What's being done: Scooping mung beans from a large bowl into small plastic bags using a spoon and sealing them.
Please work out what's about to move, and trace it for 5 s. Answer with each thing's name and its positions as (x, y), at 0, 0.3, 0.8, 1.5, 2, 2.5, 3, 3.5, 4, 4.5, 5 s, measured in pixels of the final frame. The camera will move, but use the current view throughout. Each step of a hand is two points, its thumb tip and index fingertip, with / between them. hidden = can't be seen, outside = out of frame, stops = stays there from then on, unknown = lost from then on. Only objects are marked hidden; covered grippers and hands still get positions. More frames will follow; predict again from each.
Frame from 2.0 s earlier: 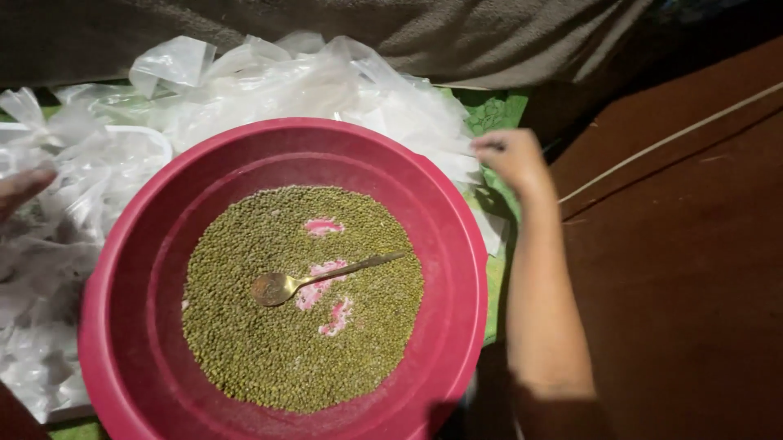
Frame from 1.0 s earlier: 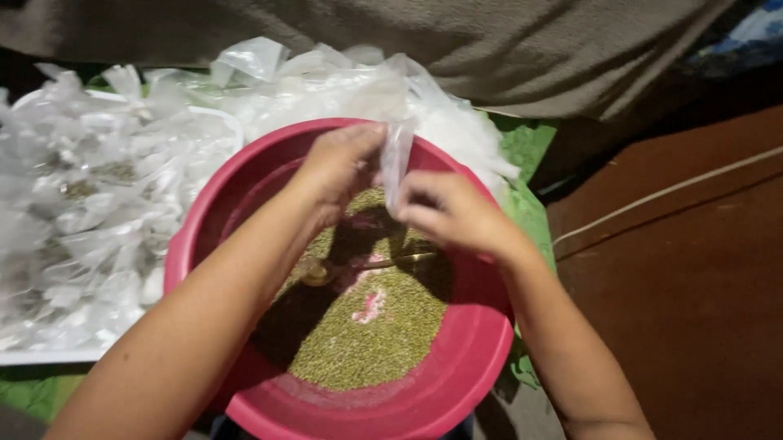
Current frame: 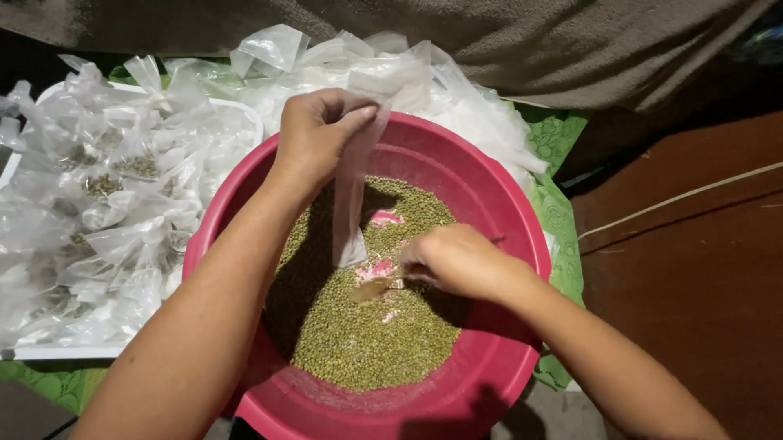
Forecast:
gold metal spoon: (398, 280) (420, 307) (523, 130) (511, 127) (503, 134) (482, 123) (488, 108) (421, 290) (503, 167) (498, 138) (504, 180)
small clear plastic bag: (354, 177) (358, 185) (369, 192) (372, 198) (374, 199) (376, 200) (378, 191) (360, 177) (375, 193) (377, 200) (373, 185)
left hand: (381, 110)/(379, 103) (404, 135)/(381, 127) (422, 158)/(413, 135) (418, 169)/(410, 164) (422, 172)/(413, 161) (420, 165)/(423, 154) (414, 150)/(417, 141) (405, 141)/(404, 115) (424, 183)/(427, 125) (426, 190)/(430, 126) (411, 151)/(416, 94)
right hand: (412, 286)/(415, 285) (434, 300)/(432, 300) (556, 136)/(542, 131) (541, 130)/(528, 127) (533, 135)/(520, 131) (519, 117)/(525, 125) (548, 89)/(560, 119) (441, 283)/(441, 287) (530, 180)/(518, 170) (523, 144)/(516, 135) (535, 201)/(520, 189)

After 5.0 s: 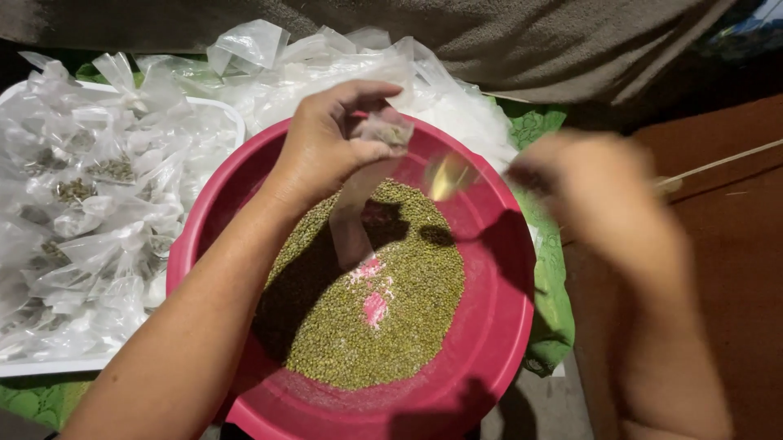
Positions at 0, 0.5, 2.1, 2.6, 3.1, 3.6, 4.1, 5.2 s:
gold metal spoon: (489, 177) (384, 295) stops
small clear plastic bag: (360, 186) (371, 180) (419, 120) (399, 86) (443, 128) (354, 124) (378, 131) (378, 118)
left hand: (396, 151)/(400, 93) (412, 156)/(407, 90) (411, 144)/(406, 171) (388, 136)/(403, 149) (427, 158)/(384, 185) (347, 77)/(343, 83) (388, 127)/(378, 124) (382, 107)/(385, 118)
right hand: (519, 198)/(505, 186) (418, 150)/(414, 131) unknown

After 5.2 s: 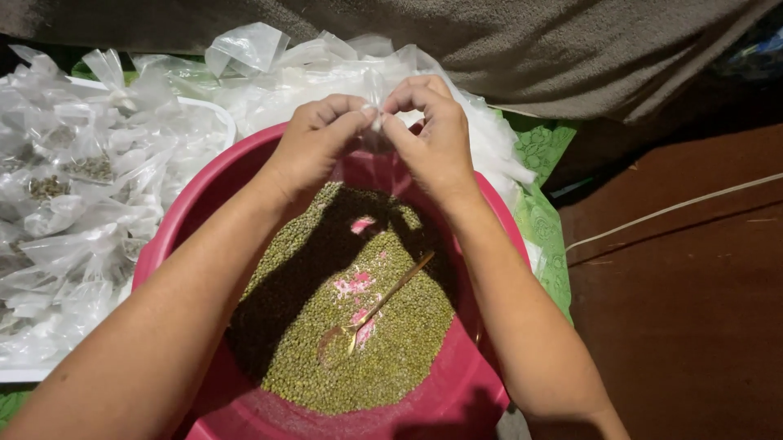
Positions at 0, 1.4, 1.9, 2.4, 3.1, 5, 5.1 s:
small clear plastic bag: hidden hidden (485, 118) (381, 113) (352, 142) (333, 111) (343, 116)
right hand: (384, 117)/(388, 119) (518, 137)/(505, 128) (505, 106)/(505, 105) (400, 121)/(404, 118) (344, 143)/(351, 123) (365, 135)/(371, 132) (394, 151)/(399, 144)

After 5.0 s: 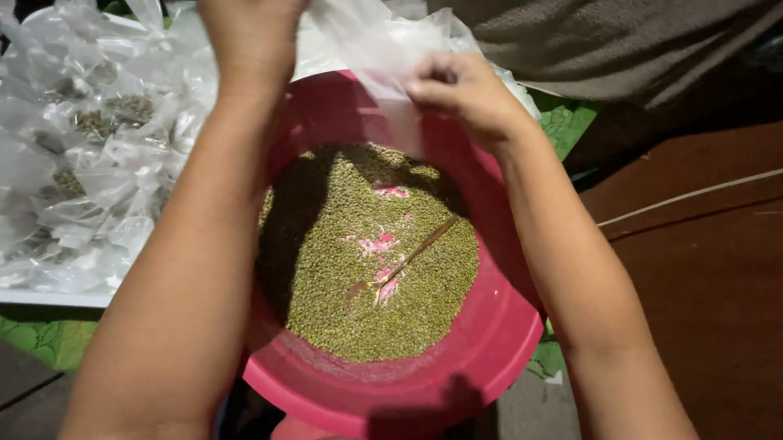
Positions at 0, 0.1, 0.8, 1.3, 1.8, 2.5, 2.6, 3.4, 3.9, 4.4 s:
gold metal spoon: (399, 266) (399, 266) (399, 266) (397, 249) (451, 254) (555, 79) (551, 80) (437, 262) (509, 162) (530, 56)
small clear plastic bag: (377, 67) (385, 74) (405, 119) (394, 125) (403, 127) (411, 132) (411, 133) (402, 119) stops
right hand: (405, 94)/(411, 92) (432, 113)/(437, 107) (450, 146)/(449, 145) (417, 257)/(418, 257) (474, 259)/(459, 255) (596, 83)/(580, 80) (585, 84)/(571, 84) (459, 253)/(461, 254) (548, 173)/(535, 162) (585, 74)/(589, 85)

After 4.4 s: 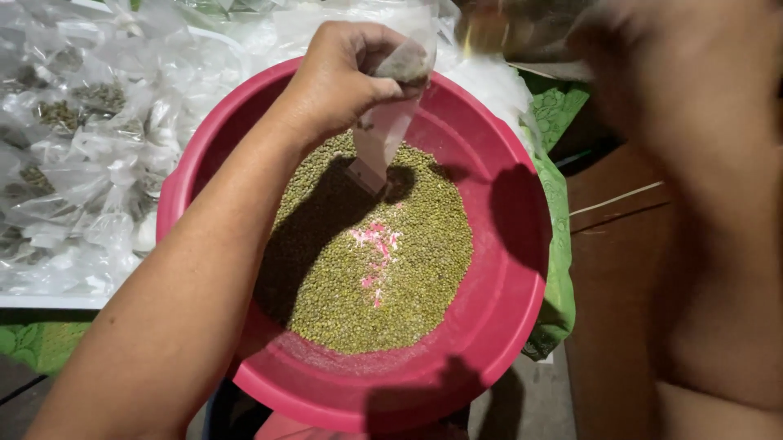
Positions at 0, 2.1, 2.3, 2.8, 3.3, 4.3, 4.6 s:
gold metal spoon: (526, 34) (369, 258) stops
small clear plastic bag: (394, 108) (441, 94) (411, 66) (437, 88) (433, 83) (394, 86) (372, 75)
left hand: (402, 99)/(422, 59) (393, 132)/(394, 150) (399, 93)/(408, 113) (441, 121)/(429, 145) (396, 107)/(389, 122) (422, 80)/(419, 71) (378, 57)/(378, 52)
right hand: (583, 53)/(587, 65) (560, 11)/(584, 21) (536, 15)/(507, 22) (461, 28)/(463, 41) (514, 4)/(494, 43) (439, 42)/(442, 37) (379, 80)/(384, 68)

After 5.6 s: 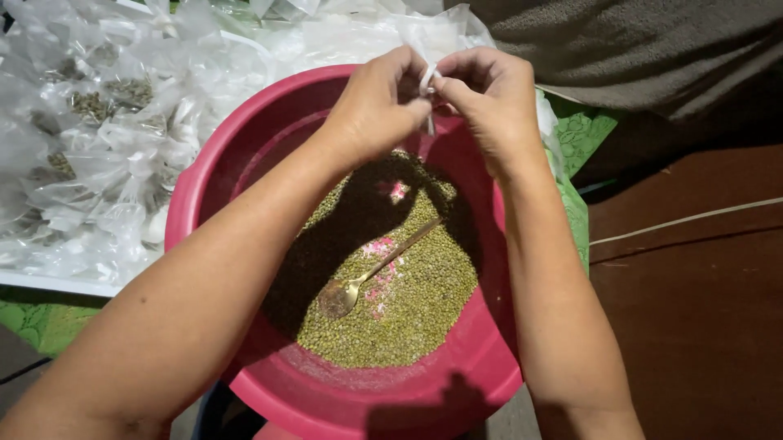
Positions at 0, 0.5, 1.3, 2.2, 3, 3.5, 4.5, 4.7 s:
gold metal spoon: (374, 270) (374, 270) (374, 270) (374, 270) (374, 270) (375, 274) (408, 205) (471, 172)
small clear plastic bag: hidden hidden hidden (434, 89) (447, 148) (392, 115) (368, 116) (378, 120)
left hand: (420, 102)/(428, 92) (311, 52)/(318, 33) (340, 102)/(332, 81) (402, 12)/(399, 15) (429, 159)/(446, 130) (388, 120)/(381, 109) (392, 99)/(390, 83) (396, 111)/(410, 85)
right hand: (435, 83)/(435, 75) (442, 68)/(451, 49) (520, 70)/(522, 38) (442, 89)/(441, 86) (436, 117)/(452, 114) (397, 268)/(386, 252) (425, 212)/(421, 205) (503, 183)/(492, 177)

